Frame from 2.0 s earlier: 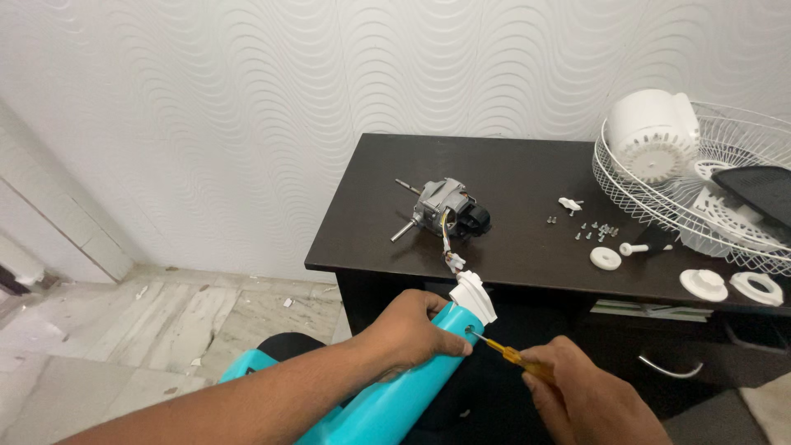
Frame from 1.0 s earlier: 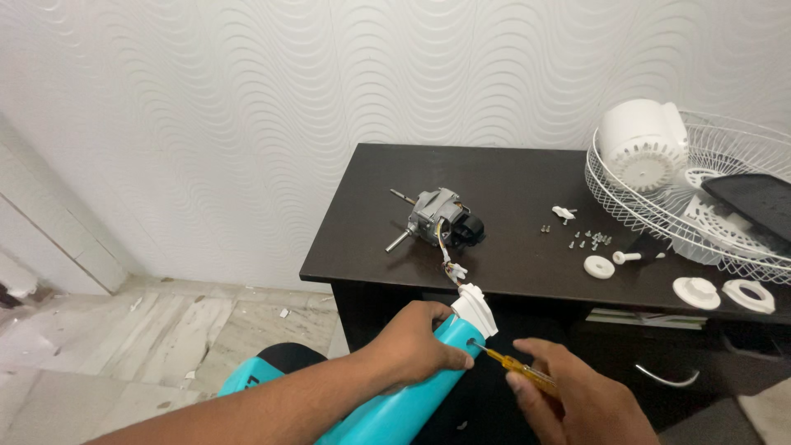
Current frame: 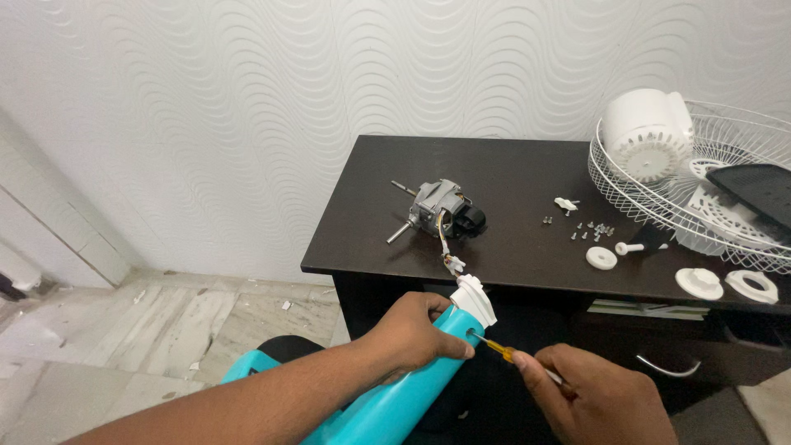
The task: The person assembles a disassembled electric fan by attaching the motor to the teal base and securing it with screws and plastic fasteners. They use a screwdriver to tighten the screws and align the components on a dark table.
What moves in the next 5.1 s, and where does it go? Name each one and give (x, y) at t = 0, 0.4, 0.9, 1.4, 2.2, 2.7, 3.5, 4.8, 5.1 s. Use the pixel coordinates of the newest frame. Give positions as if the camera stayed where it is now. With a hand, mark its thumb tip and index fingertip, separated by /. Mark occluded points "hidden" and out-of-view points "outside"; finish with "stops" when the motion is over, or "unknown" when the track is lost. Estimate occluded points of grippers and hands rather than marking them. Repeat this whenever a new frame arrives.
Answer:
teal fan base with white neck joint: (378, 412) (376, 410) (380, 411) (387, 420) (382, 417) (380, 438) (376, 437) (402, 415) (376, 434)
yellow-handled screwdriver: (512, 356) (514, 361) (519, 357) (521, 353) (516, 354) (530, 354) (528, 361) (508, 346) (498, 344)
left hand: (468, 358)/(451, 319) (469, 353)/(454, 328) (475, 357)/(458, 328) (479, 356)/(449, 327) (474, 352)/(446, 318) (486, 359)/(456, 321) (484, 360)/(455, 327) (485, 353)/(459, 326) (479, 355)/(450, 327)
right hand: (536, 382)/(549, 391) (521, 386)/(528, 364) (524, 379)/(534, 366) (533, 361)/(544, 372) (511, 363)/(517, 338) (532, 366)/(547, 374) (524, 375)/(532, 363) (531, 386)/(520, 352) (547, 392)/(518, 350)

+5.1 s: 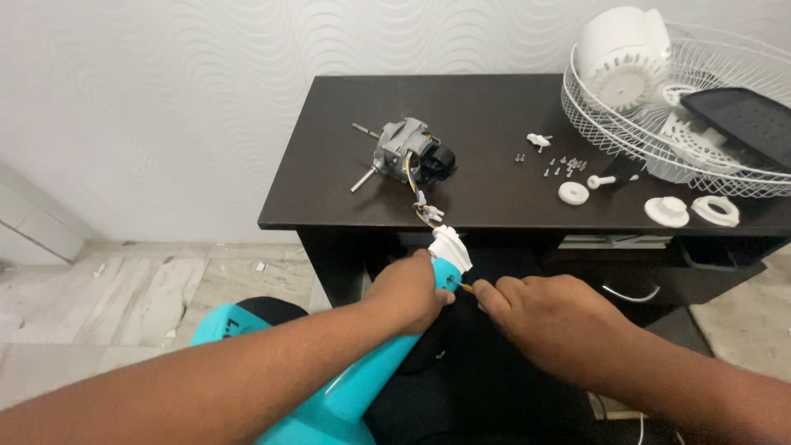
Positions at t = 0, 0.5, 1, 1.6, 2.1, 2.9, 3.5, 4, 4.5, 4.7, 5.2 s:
yellow-handled screwdriver: (468, 288) (457, 277) (456, 273) (449, 268) (453, 265) (443, 267) (446, 267) (447, 269) (453, 269) (454, 269) (444, 264)
left hand: (450, 301)/(421, 276) (442, 289)/(414, 266) (439, 285)/(411, 264) (436, 282)/(409, 260) (439, 278)/(411, 258) (439, 280)/(409, 258) (440, 279)/(410, 258) (440, 280)/(412, 253) (442, 280)/(411, 255) (441, 280)/(411, 253) (432, 275)/(405, 253)
right hand: (517, 329)/(489, 291) (489, 303)/(458, 270) (458, 282)/(453, 272) (462, 286)/(461, 276) (461, 266)/(457, 280) (477, 296)/(464, 274) (477, 290)/(465, 273) (475, 292)/(471, 277) (461, 270)/(466, 288) (464, 270)/(458, 286) (448, 281)/(462, 272)

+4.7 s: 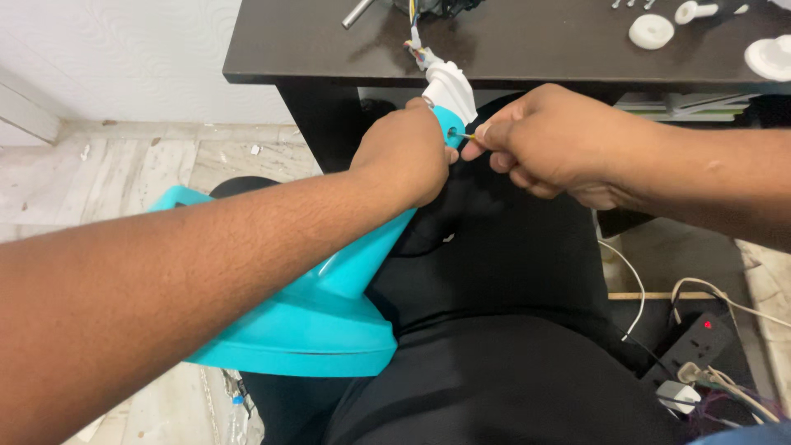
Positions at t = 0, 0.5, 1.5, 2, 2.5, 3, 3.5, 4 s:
yellow-handled screwdriver: (470, 136) (458, 125) (457, 123) (462, 134) (467, 138) (470, 137) hidden hidden
left hand: (451, 155)/(415, 122) (441, 148)/(407, 122) (430, 155)/(407, 106) (437, 156)/(410, 111) (440, 155)/(414, 107) (435, 156)/(415, 107) (448, 163)/(414, 104) (451, 162)/(416, 106)
right hand: (484, 137)/(474, 160) (463, 146)/(481, 137) (505, 156)/(473, 114) (510, 167)/(480, 128) (510, 168)/(499, 135) (508, 166)/(505, 141) (507, 175)/(506, 150) (508, 173)/(503, 148)

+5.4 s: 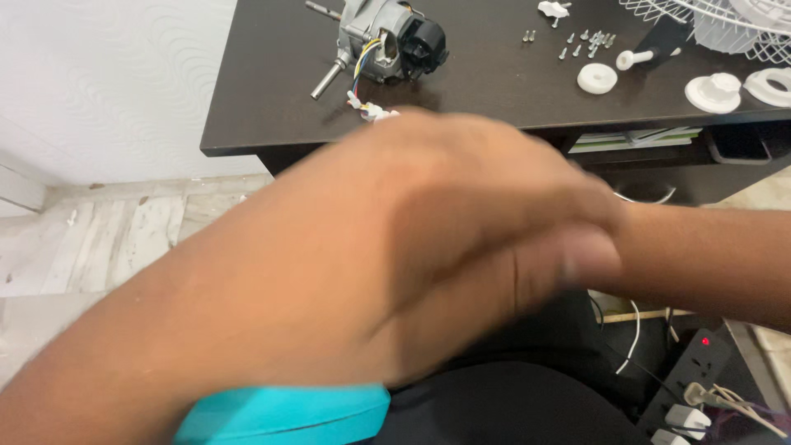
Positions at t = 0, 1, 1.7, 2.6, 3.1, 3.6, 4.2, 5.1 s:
teal fan base with white neck joint: (297, 412) (297, 412) (297, 412) (297, 412) (305, 313) (319, 276) (322, 297) (334, 298)
yellow-handled screwdriver: hidden (414, 175) (414, 175) (414, 178) (400, 172) (385, 165) (394, 179) (415, 185)
left hand: (568, 292)/(589, 266) outside/(603, 349) (458, 415)/(546, 317) (486, 422)/(546, 331) (372, 126)/(355, 131) (379, 185)/(344, 184) (391, 209)/(372, 185) (405, 220)/(382, 194)
right hand: (444, 218)/(432, 199) (441, 215)/(437, 186) (438, 227)/(434, 193) (449, 227)/(440, 191) (436, 206)/(419, 174) (407, 194)/(404, 168) (436, 212)/(404, 172) (438, 213)/(424, 184)

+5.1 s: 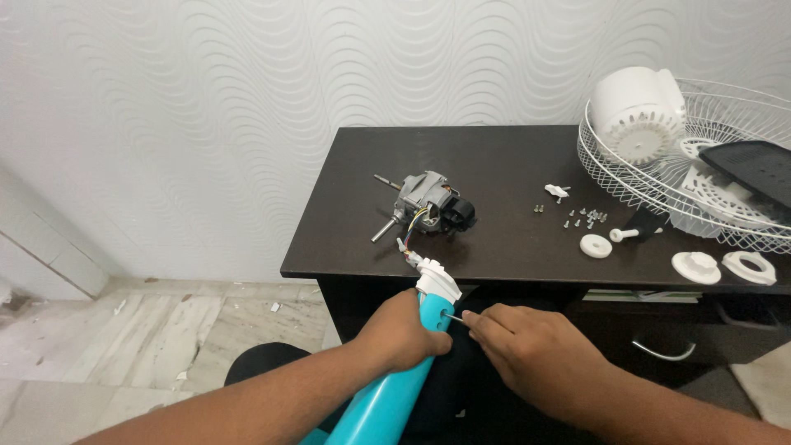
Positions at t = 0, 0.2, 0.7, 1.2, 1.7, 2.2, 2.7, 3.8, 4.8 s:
teal fan base with white neck joint: (376, 414) (378, 414) (373, 421) (360, 444) outside (379, 417) (377, 367) (430, 356) (426, 372)
yellow-handled screwdriver: (459, 320) (456, 320) (461, 323) (467, 335) (472, 340) (486, 345) (497, 389) (503, 223) (506, 220)
left hand: (446, 348)/(425, 320) (444, 349)/(426, 322) (447, 354)/(417, 309) (451, 365)/(425, 318) (453, 364)/(429, 318) (459, 350)/(419, 304) (393, 295)/(389, 280) (429, 282)/(417, 272) (426, 286)/(413, 269)
right hand: (477, 347)/(466, 320) (497, 362)/(465, 321) (474, 340)/(471, 334) (503, 369)/(478, 333) (488, 336)/(475, 357) (504, 353)/(491, 370) (506, 374)/(495, 369) (495, 237)/(494, 214) (501, 231)/(505, 215)

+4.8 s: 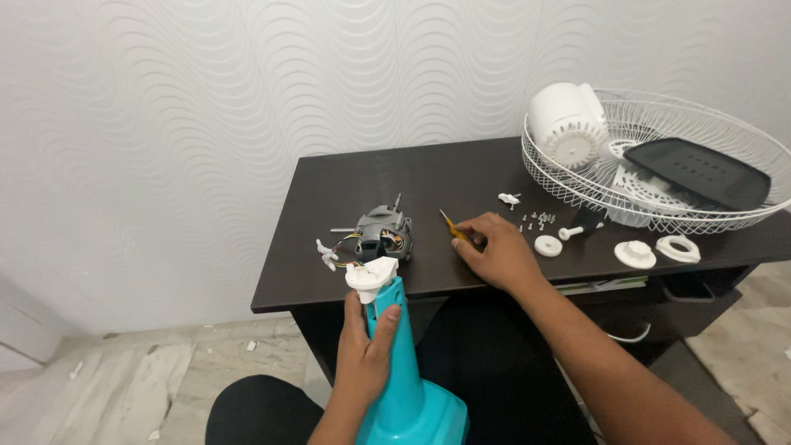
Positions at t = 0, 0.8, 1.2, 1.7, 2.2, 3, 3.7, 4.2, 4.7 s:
teal fan base with white neck joint: (400, 386) (389, 400) (394, 404) (388, 382) (388, 383) (378, 383) (357, 348) (391, 323) (398, 316)
grey metal fan motor: (383, 235) (383, 235) (383, 235) (381, 237) (390, 255) (370, 248) (375, 249) (376, 245) (376, 240)
left hand: (392, 304)/(379, 289) (389, 316)/(373, 288) (402, 313)/(382, 287) (360, 309)/(356, 277) (318, 306)/(353, 284) (281, 304)/(347, 298) (292, 304)/(324, 283) (366, 287)/(378, 277) (393, 296)/(375, 275)
right hand: (456, 244)/(458, 228) (454, 243)/(457, 231) (454, 243)/(457, 229) (423, 332)/(428, 304) (385, 340)/(387, 317) (371, 373)/(367, 353) (400, 375)/(398, 366) (426, 360)/(426, 357) (423, 355)/(423, 355)

